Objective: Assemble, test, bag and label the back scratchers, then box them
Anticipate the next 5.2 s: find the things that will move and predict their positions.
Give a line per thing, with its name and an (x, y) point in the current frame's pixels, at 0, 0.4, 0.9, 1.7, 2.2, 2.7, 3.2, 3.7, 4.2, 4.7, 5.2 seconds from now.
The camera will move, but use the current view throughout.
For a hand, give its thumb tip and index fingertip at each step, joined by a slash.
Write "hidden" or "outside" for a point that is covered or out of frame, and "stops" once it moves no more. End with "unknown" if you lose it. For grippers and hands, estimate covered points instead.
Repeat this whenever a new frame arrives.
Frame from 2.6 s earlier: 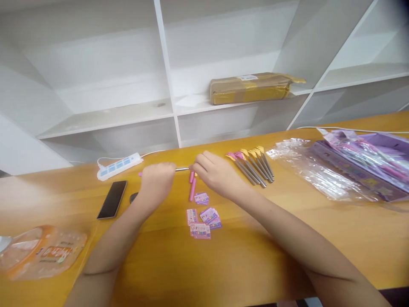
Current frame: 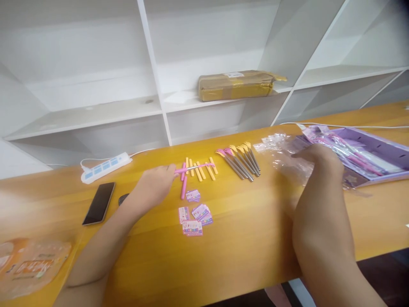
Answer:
pink telescopic back scratcher: (182, 171) (180, 162) (191, 161) (193, 152) (237, 134) (211, 166) (208, 164) (205, 164) (199, 166) (181, 157) (165, 159)
clear plastic bag: (299, 158) (302, 105) (191, 136) (195, 156) (147, 144) (139, 145) (147, 148) (146, 153) (160, 156) (142, 151) (119, 153)
left hand: (174, 175)/(170, 180) (169, 172)/(183, 167) (200, 178)/(199, 175) (201, 176)/(196, 183) (163, 151)/(160, 157) (153, 150)/(153, 156) (164, 155)/(163, 158) (169, 161)/(168, 157) (182, 167)/(181, 164) (164, 156)/(163, 156) (180, 162)/(179, 162)
right hand: (292, 151)/(302, 154) (284, 116)/(297, 114) (196, 146)/(200, 151) (190, 154)/(193, 161) (232, 128)/(225, 137) (208, 168)/(214, 181) (208, 168)/(205, 178) (205, 167)/(196, 168) (197, 168)/(189, 153) (207, 164)/(210, 176) (202, 168)/(203, 171)

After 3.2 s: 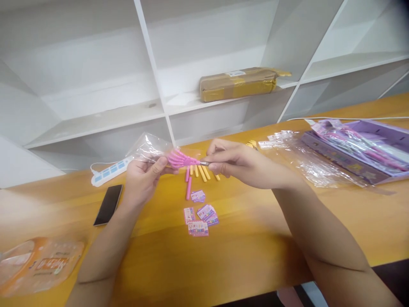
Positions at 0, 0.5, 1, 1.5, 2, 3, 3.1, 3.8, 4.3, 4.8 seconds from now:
pink telescopic back scratcher: (210, 165) (207, 164) (201, 167) (183, 158) (168, 161) (147, 163) (141, 161) (150, 163) (153, 164) (153, 169)
clear plastic bag: (150, 151) (150, 156) (163, 158) (145, 154) (124, 157) (133, 160) (129, 159) (139, 160) (142, 160) (138, 165)
left hand: (166, 157)/(166, 160) (171, 162)/(171, 159) (184, 168)/(184, 166) (166, 158)/(166, 158) (182, 164)/(181, 163) (191, 171)/(191, 169) (188, 167)/(188, 166) (193, 174)/(195, 170) (194, 179)/(197, 172) (196, 181)/(201, 174)
right hand: (209, 168)/(207, 178) (206, 167)/(198, 168) (199, 169)/(191, 154) (209, 165)/(213, 176) (204, 168)/(205, 171) (200, 174)/(201, 169) (203, 171)/(206, 169) (202, 175)/(204, 175) (198, 178)/(205, 176) (198, 179)/(207, 176)

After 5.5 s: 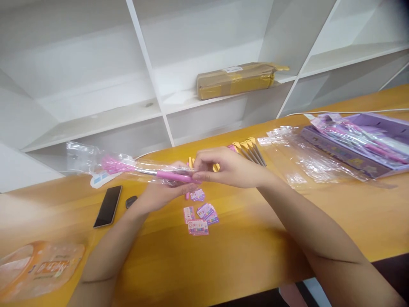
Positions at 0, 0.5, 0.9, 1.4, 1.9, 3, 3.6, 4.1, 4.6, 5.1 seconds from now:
pink telescopic back scratcher: (152, 172) (158, 160) (157, 160) (159, 160) (162, 162) (167, 193) (169, 195) (167, 196) (165, 200) (164, 200)
clear plastic bag: (135, 168) (146, 154) (146, 154) (149, 155) (152, 156) (162, 182) (164, 185) (163, 187) (161, 189) (161, 190)
pink label card: (189, 214) (189, 214) (189, 214) (189, 214) (189, 214) (189, 214) (191, 217) (187, 189) (146, 155) (145, 162)
left hand: (198, 186)/(196, 182) (195, 180)/(195, 176) (194, 180)/(193, 177) (194, 184)/(194, 181) (195, 183)/(196, 182) (155, 155)/(154, 156) (152, 156)/(153, 156) (151, 156)/(150, 155) (149, 161)/(148, 157) (148, 161)/(147, 157)
right hand: (194, 179)/(199, 178) (196, 169)/(202, 173) (196, 170)/(203, 175) (196, 177)/(199, 176) (191, 174)/(201, 179) (178, 217)/(179, 212) (195, 220)/(195, 213) (194, 191)/(192, 197) (164, 151)/(161, 156) (165, 156)/(166, 160)

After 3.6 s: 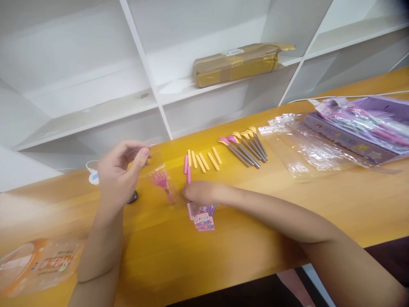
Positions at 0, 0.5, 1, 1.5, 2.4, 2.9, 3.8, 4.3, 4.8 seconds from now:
clear plastic bag: (161, 179) (160, 181) (158, 184) (158, 185) (161, 188) (162, 187) (158, 185) stops
pink label card: (191, 211) (183, 183) (132, 146) (131, 155) (133, 167) (133, 172) (129, 176) (135, 172) (138, 171)
left hand: (147, 149)/(148, 150) (145, 150)/(144, 149) (143, 154)/(142, 150) (142, 155)/(141, 151) (140, 155)/(144, 148) (141, 154)/(143, 146) (134, 151)/(136, 144) (136, 151)/(138, 145) (150, 159)/(148, 154)
right hand: (195, 212)/(195, 206) (193, 184)/(191, 190) (157, 143)/(155, 148) (159, 148)/(161, 153) (160, 153)/(152, 158) (160, 159)/(148, 166) (163, 165)/(147, 173) (158, 171)/(147, 147) (156, 168)/(148, 155)

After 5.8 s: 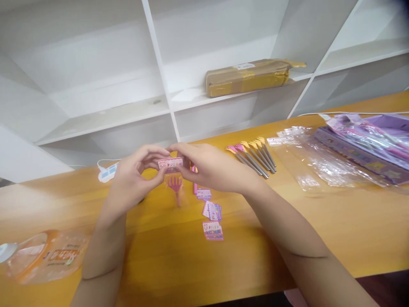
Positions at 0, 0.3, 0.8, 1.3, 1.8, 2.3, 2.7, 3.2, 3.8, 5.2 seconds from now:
pink telescopic back scratcher: (177, 192) (177, 191) (177, 190) (177, 189) (177, 187) (240, 124) (400, 108) (394, 142) hidden hidden
clear plastic bag: (175, 183) (175, 183) (175, 182) (174, 181) (174, 179) (239, 113) (392, 98) (385, 138) hidden hidden
pink label card: (171, 165) (171, 165) (170, 165) (168, 164) (167, 163) (238, 81) (371, 75) (348, 121) hidden hidden
pink handle grip: (195, 167) (195, 167) (195, 167) (195, 167) (195, 167) (195, 167) (195, 167) (195, 167) (195, 167) (184, 165)
left hand: (168, 169)/(168, 156) (170, 169)/(169, 156) (167, 169)/(169, 157) (168, 170)/(169, 158) (170, 169)/(171, 158) (170, 160)/(165, 146) (176, 160)/(173, 153) (174, 162)/(171, 156) (180, 166)/(179, 161) (175, 168)/(177, 171)
right hand: (178, 168)/(166, 157) (176, 169)/(166, 158) (186, 166)/(169, 156) (178, 197)/(180, 198) (180, 202)/(175, 201) (242, 136)/(237, 126) (393, 118)/(406, 107) (375, 139)/(395, 134) (261, 120)/(256, 123) (241, 152)/(249, 151)

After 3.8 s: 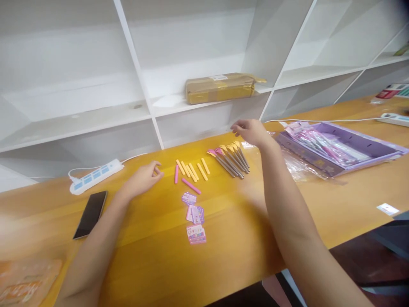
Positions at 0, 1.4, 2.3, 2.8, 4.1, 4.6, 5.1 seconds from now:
pink handle grip: (176, 174) (166, 172) (157, 156) (154, 155) (145, 161) (140, 157) (142, 159)
metal shaft with pink claw: hidden (232, 162) (243, 126) (242, 116) (226, 125) (216, 126) (215, 128)
left hand: (163, 173)/(162, 167) (158, 175)/(160, 178) (149, 161)/(152, 159) (143, 164)/(146, 158) (139, 166)/(150, 155) (141, 164)/(148, 152) (142, 164)/(149, 152)
right hand: (235, 128)/(231, 130) (220, 156)/(228, 155) (243, 111)/(244, 125) (267, 87)/(255, 107) (246, 99)/(238, 117) (237, 102)/(231, 120) (233, 106)/(227, 123)

